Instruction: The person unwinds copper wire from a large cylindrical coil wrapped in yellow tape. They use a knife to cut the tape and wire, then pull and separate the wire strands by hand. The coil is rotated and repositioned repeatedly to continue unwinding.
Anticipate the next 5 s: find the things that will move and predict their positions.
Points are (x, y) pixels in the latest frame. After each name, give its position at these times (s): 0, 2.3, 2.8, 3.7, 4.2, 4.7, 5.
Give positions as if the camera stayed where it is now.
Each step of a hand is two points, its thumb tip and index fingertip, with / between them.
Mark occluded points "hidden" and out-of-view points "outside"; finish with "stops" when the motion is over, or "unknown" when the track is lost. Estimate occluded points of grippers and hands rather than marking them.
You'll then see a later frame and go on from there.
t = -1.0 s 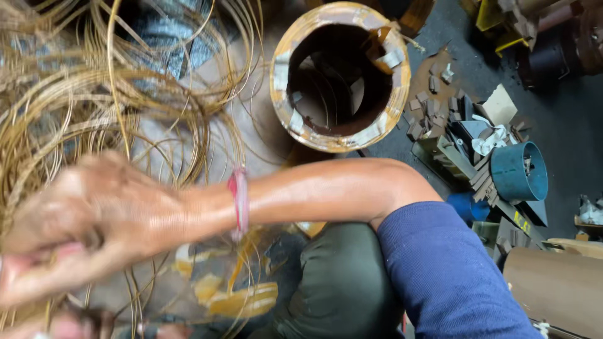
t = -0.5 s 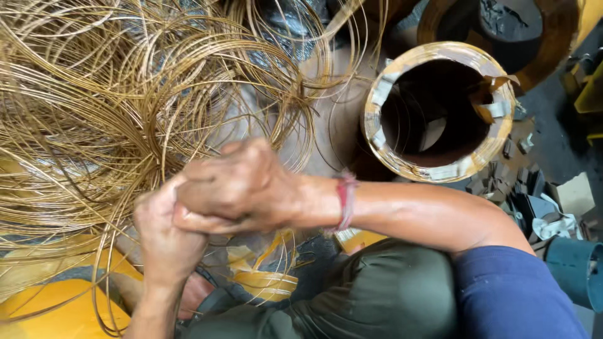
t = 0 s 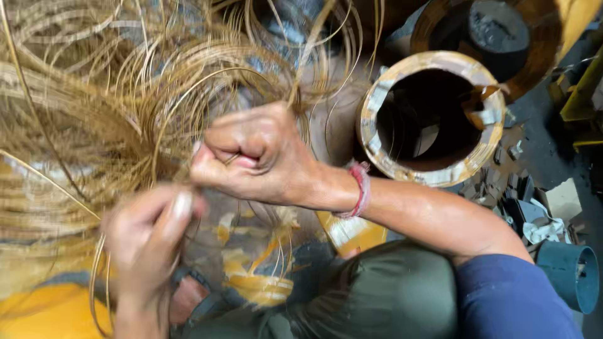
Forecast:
large cylindrical coil wrapped in yellow tape: (432, 121) (432, 121) (432, 121) (432, 121) (432, 121) (372, 99) (370, 97)
loose strand of copper wire: (179, 108) hidden hidden (433, 129) (441, 104) (434, 113) (423, 114)
left hand: (193, 195)/(201, 191) (134, 156)/(110, 126) (336, 69)/(339, 27) (291, 61)/(283, 55) (314, 101)/(305, 97) (348, 105)/(346, 101) (338, 105)/(331, 102)

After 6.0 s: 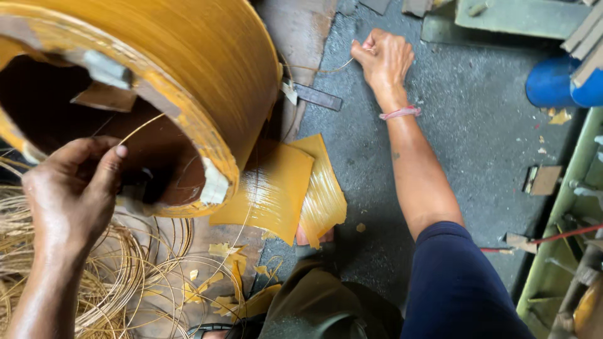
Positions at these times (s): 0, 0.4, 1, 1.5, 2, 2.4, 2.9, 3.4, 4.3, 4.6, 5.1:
large cylindrical coil wrapped in yellow tape: (137, 94) (137, 88) (105, 97) (68, 129) (39, 138) (36, 140) (35, 135) (59, 136) (41, 144) (46, 141) (56, 143)
loose strand of copper wire: (325, 70) (314, 83) (273, 56) (273, 56) (273, 56) (273, 56) (247, 8) (254, 47) (238, 41) (238, 41) (183, 42)
left hand: (118, 155)/(113, 152) (169, 145)/(144, 118) (115, 155)/(96, 145) (2, 221)/outside outside outside outside outside outside outside outside
right hand: (350, 45)/(365, 51) (312, 53)/(331, 46) (235, 70)/(242, 47) (278, 94)/(298, 79) (274, 99)/(298, 92) (284, 74)/(291, 67) (280, 27)/(297, 25) (289, 78)/(299, 79) (267, 78)/(278, 68) (215, 79)/(221, 63) (227, 70)/(230, 72)

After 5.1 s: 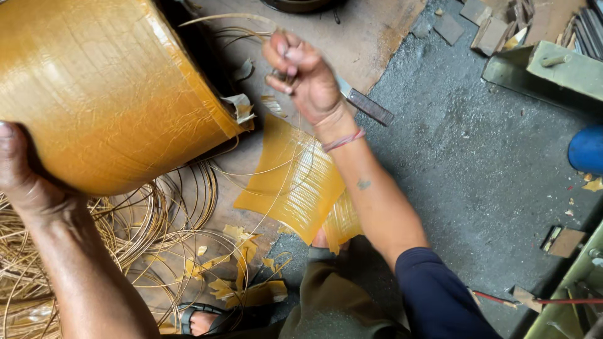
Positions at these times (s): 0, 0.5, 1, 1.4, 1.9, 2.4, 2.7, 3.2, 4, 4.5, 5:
large cylindrical coil wrapped in yellow tape: (106, 89) (125, 96) (117, 93) (125, 99) (143, 105) (150, 97) (162, 90) (136, 86) (151, 57) (168, 54) (172, 49)
loose strand of copper wire: (259, 24) (302, 54) (358, 76) (291, 44) (291, 32) (336, 60) (345, 58) (308, 60) (323, 98) (324, 98) (325, 92)
left hand: (12, 137)/(25, 85) (30, 127)/(43, 83) (33, 123)/(44, 83) (32, 115)/(57, 80) (35, 113)/(65, 76) (36, 102)/(76, 79) (45, 80)/(59, 82) (220, 96)/(149, 57) (234, 71)/(161, 31) (237, 70)/(171, 20) (251, 100)/(191, 6)
right hand: (285, 61)/(285, 64) (314, 112)/(319, 94) (401, 82)/(403, 72) (311, 27)/(326, 3) (316, 10)/(334, 28) (396, 29)/(399, 37) (424, 30)/(432, 40) (419, 59)/(442, 51) (354, 67)/(377, 63) (348, 86)/(370, 93) (359, 67)/(370, 90)

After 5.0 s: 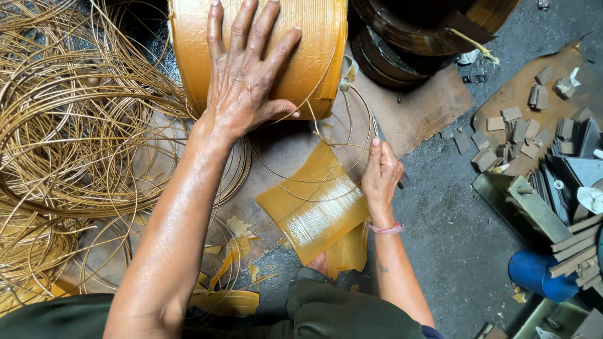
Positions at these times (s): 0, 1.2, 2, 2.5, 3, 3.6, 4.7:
large cylindrical coil wrapped in yellow tape: (259, 52) (276, 45) (283, 49) (256, 57) (246, 60) (263, 56) (224, 56)
loose strand of copper wire: (344, 145) (321, 85) (301, 179) (396, 188) (375, 144) (342, 105) (341, 106)
left hand: (294, 121)/(296, 33) (314, 66)/(289, 21) (318, 53)/(316, 24) (289, 70)/(291, 38) (278, 72)/(277, 39) (292, 112)/(289, 31) (266, 116)/(251, 38)
right hand: (377, 139)/(375, 160) (342, 89)/(341, 107) (331, 197)/(334, 202) (459, 227)/(449, 243) (391, 215)/(440, 211) (334, 138)/(338, 161) (329, 134)/(347, 136)

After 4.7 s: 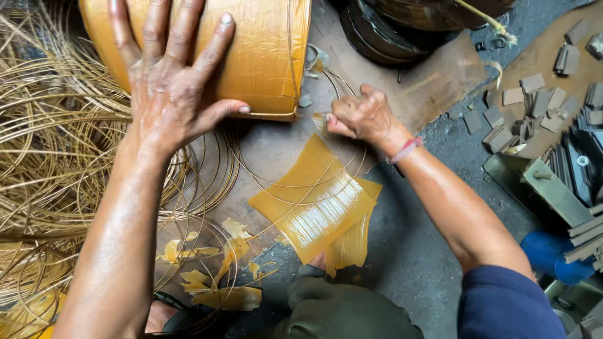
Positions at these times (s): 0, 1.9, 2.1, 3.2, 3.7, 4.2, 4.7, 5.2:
large cylindrical coil wrapped in yellow tape: (200, 49) hidden (284, 57) (383, 77) (405, 60) (396, 43) (328, 69) (317, 97)
tangled pile of copper wire loops: (66, 165) (116, 153) (103, 157) (82, 157) (127, 147) (120, 159) (103, 142) (114, 154)
large peeled sheet of yellow tape: (311, 200) (311, 200) (311, 200) (311, 200) (311, 200) (169, 190) (156, 178) (156, 178)
left hand: (253, 111)/(227, 23) (161, 138)/(182, 119) (160, 124)/(178, 107) outside/(300, 43) (294, 137)/(302, 108) (88, 88)/(120, 82) (103, 106)/(109, 102) (121, 130)/(127, 115)

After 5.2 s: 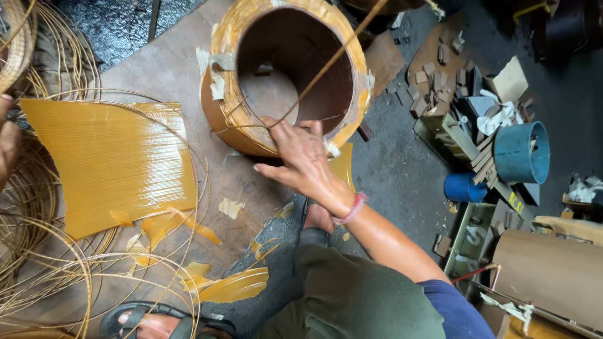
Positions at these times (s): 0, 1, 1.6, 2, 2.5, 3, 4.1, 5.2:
large cylindrical coil wrapped in yellow tape: (287, 77) (262, 94) (267, 84) (286, 78) (285, 78) (282, 62) (298, 91) (364, 107)
tangled pile of copper wire loops: (28, 169) (11, 150) stops
left hand: (38, 138)/(43, 120) (142, 66)/(147, 57) (251, 110)/(239, 115) (207, 83)/(227, 77) (276, 149)/(251, 116) (288, 97)/(261, 75) (399, 121)/(386, 106) (326, 79)/(326, 81)
right hand: (258, 166)/(268, 116) (293, 102)/(302, 81) (230, 176)/(242, 144) (329, 73)/(308, 86) (282, 149)/(292, 109) (249, 136)/(271, 112) (504, 72)/(484, 68) (456, 154)/(443, 129)

